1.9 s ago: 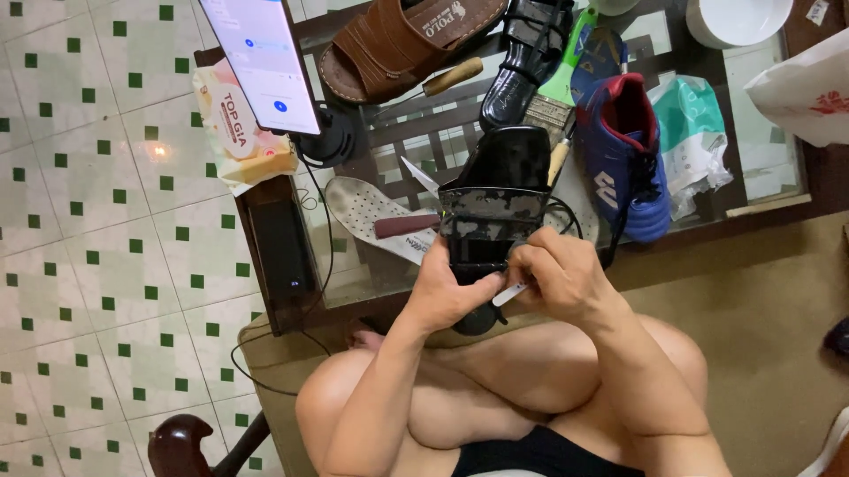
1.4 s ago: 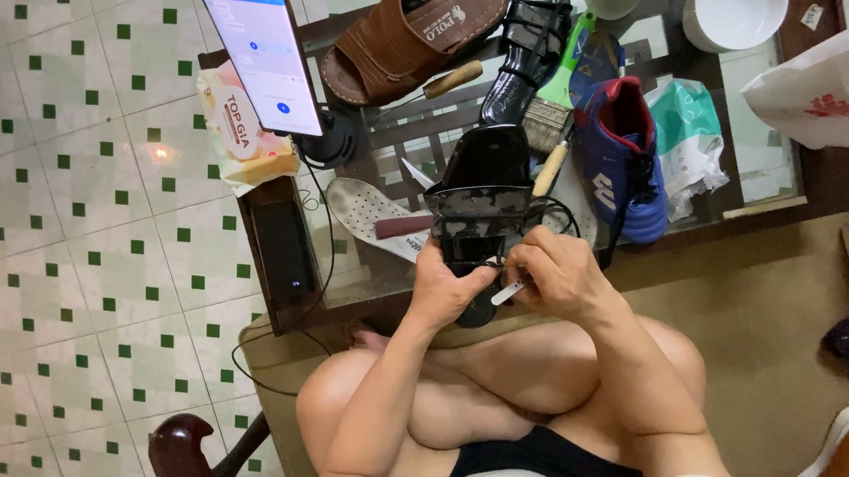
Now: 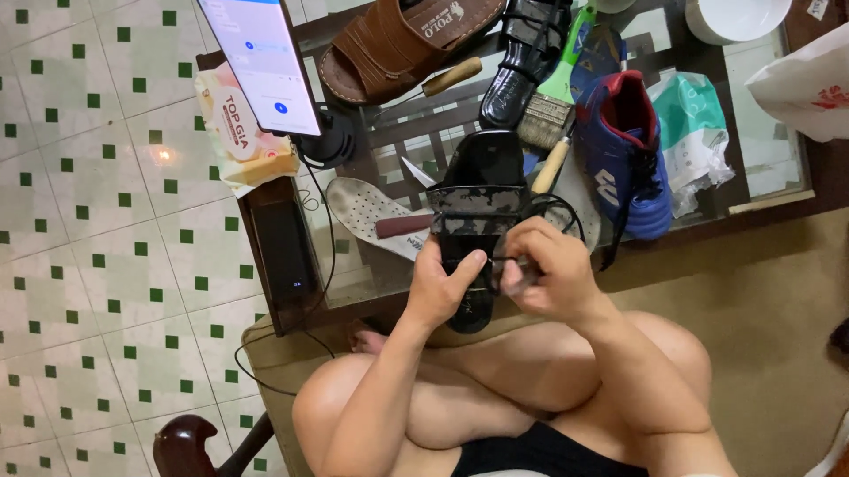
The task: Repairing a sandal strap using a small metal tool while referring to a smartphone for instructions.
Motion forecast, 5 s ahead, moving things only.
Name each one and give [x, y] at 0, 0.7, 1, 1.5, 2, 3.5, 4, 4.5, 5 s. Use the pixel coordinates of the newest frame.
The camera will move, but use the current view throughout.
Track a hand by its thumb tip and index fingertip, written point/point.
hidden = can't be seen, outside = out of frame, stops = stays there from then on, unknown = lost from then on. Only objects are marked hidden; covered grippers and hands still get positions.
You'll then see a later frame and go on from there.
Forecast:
black strappy sandal: [479, 221] [469, 218] [470, 217] [473, 220] [459, 216] [444, 211] [474, 227] [437, 218] [438, 220]
metal tweezers: [525, 269] [543, 248] [575, 237] [595, 254] [621, 265] [646, 244] [654, 287] [643, 204] [619, 217]
left hand: [481, 256]/[470, 236] [470, 256]/[461, 230] [475, 259]/[466, 232] [478, 262]/[468, 236] [464, 249]/[457, 237] [449, 258]/[443, 233] [455, 245]/[477, 244] [422, 233]/[449, 236] [425, 234]/[438, 246]
right hand: [503, 261]/[507, 262] [507, 267]/[508, 273] [528, 258]/[542, 278] [551, 269]/[570, 285] [572, 276]/[598, 298] [618, 253]/[585, 250] [651, 269]/[580, 239] [620, 209]/[618, 193] [573, 215]/[568, 213]

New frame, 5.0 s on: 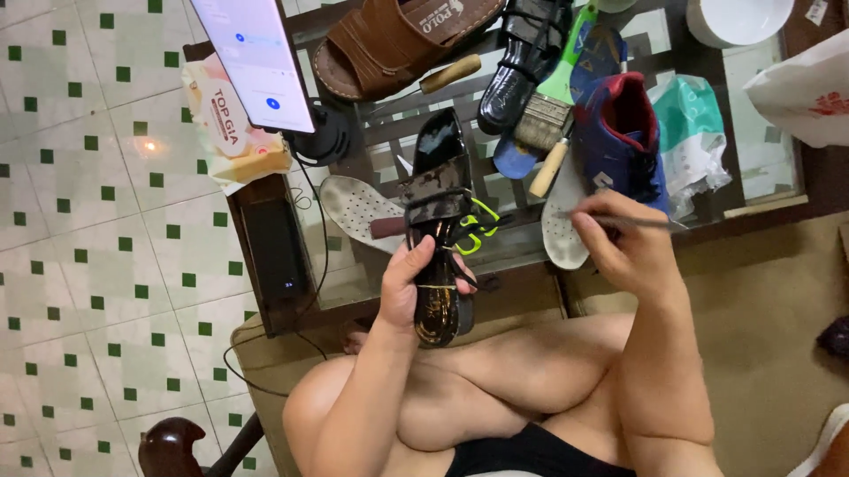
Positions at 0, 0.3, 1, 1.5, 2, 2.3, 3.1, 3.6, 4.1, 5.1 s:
black strappy sandal: [438, 223] [456, 233] [469, 237] [443, 223] [463, 233] [469, 237] [475, 238] [466, 231] stops
metal tweezers: [624, 221] [579, 277] [555, 275] [567, 293] [558, 274] [557, 275] [557, 285] [580, 302] [549, 317] [546, 311]
left hand: [424, 237]/[437, 250] [434, 245]/[452, 264] [444, 253]/[468, 276] [466, 270]/[452, 235] [439, 256]/[472, 257] [445, 256]/[476, 253] [453, 257]/[479, 251] [482, 271]/[471, 239] [456, 246]/[460, 248] [467, 249]/[471, 249]
right hand: [576, 219]/[571, 216] [543, 271]/[531, 261] [542, 273]/[520, 261] [534, 289]/[517, 270] [548, 273]/[522, 259] [549, 274]/[522, 255] [554, 285]/[518, 262] [545, 297]/[516, 282] [531, 322]/[507, 282] [527, 295]/[515, 280]

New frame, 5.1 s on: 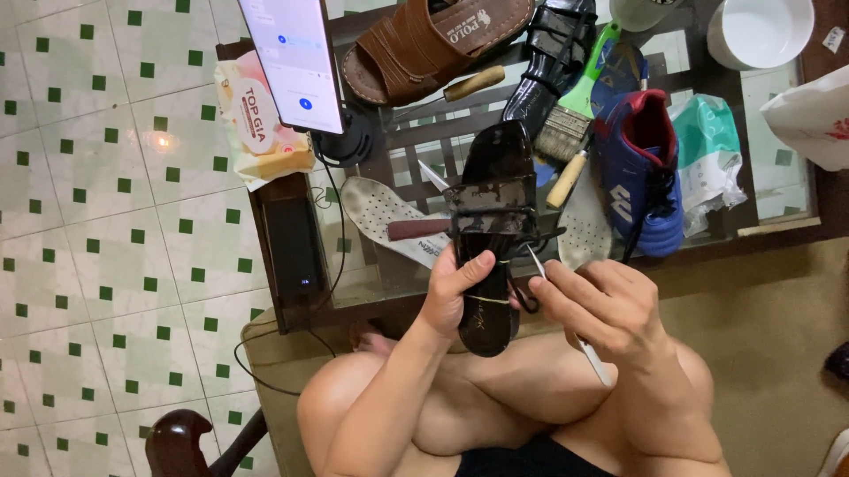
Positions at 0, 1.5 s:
metal tweezers: [568, 314] [557, 329]
left hand: [488, 251]/[491, 251] [470, 256]/[487, 266]
right hand: [549, 297]/[537, 282] [533, 319]/[527, 298]

